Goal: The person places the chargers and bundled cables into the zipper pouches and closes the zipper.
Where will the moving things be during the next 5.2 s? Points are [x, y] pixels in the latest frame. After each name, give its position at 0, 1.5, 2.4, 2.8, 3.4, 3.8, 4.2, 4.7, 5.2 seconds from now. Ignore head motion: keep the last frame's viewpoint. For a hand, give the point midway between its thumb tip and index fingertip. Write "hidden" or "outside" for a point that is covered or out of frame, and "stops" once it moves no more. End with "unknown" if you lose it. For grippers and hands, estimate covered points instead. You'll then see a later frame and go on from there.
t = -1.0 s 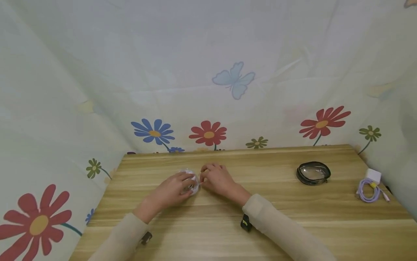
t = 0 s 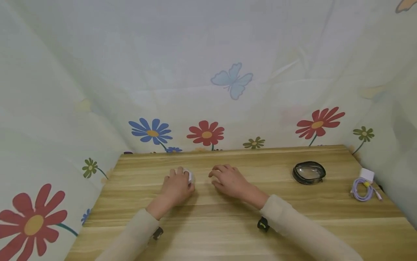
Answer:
clear white zipper pouch with charger and cable: [182, 180] [171, 180] stops
left hand: [186, 179] [179, 181] [214, 179] [235, 180] [269, 183] [284, 177] [301, 172] [305, 176] [302, 183]
right hand: [207, 178] [225, 174] [262, 168] [284, 167] [318, 171] [335, 178] [342, 182] stops

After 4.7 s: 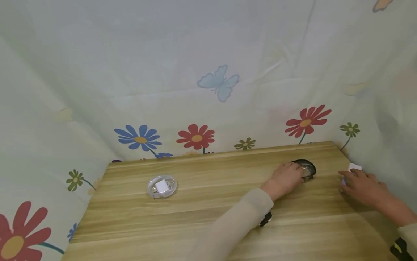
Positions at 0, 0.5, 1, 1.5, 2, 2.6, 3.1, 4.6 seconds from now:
black zipper pouch with clear window: [302, 170] [301, 177] [299, 176] [300, 174] [294, 170] stops

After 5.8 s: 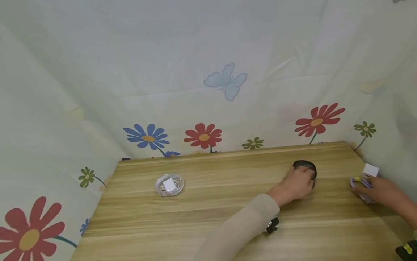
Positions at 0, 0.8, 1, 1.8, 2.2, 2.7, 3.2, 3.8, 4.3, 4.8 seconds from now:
coiled purple cable with yellow tie: hidden [351, 181] [342, 180] [324, 181] [321, 181] [318, 176] [315, 175] [314, 173] [306, 172] [306, 174]
left hand: [308, 175] [308, 175] [308, 174] [305, 171] [301, 168] [300, 169] [300, 169] [300, 168] [295, 164] [292, 164]

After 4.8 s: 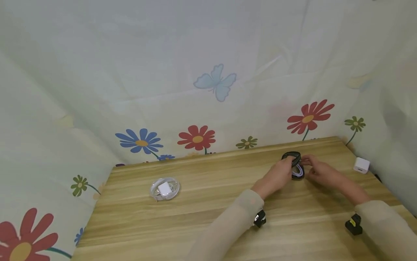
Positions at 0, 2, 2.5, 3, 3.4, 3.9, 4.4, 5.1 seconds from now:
white charger cube: [362, 165] hidden [359, 161] [339, 163] [324, 165] [312, 169] [307, 169] [308, 155]

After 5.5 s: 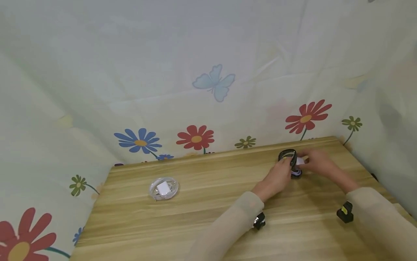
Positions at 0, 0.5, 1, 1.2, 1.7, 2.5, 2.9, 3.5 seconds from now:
white charger cube: [299, 161] [293, 160] hidden hidden hidden hidden [290, 164] [288, 164]
left hand: [285, 162] [288, 163] [288, 168] [288, 169] [287, 170] [287, 171] [284, 169] [280, 168]
right hand: [289, 161] [291, 162] [294, 164] [296, 163] [293, 163] [293, 172] stops

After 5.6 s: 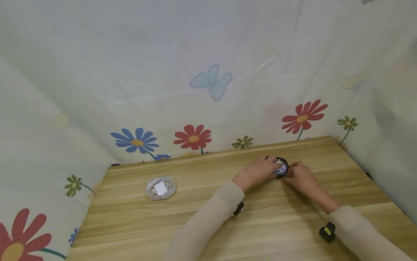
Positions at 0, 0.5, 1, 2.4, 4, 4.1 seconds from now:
black zipper pouch with clear window: [278, 167] [280, 169] [280, 169] [279, 170] [270, 172] [270, 172]
left hand: [274, 169] [274, 169] [274, 170] [276, 172] [269, 177] [269, 178]
right hand: [279, 178] [286, 175] [288, 170] [286, 164] [279, 170] [279, 168]

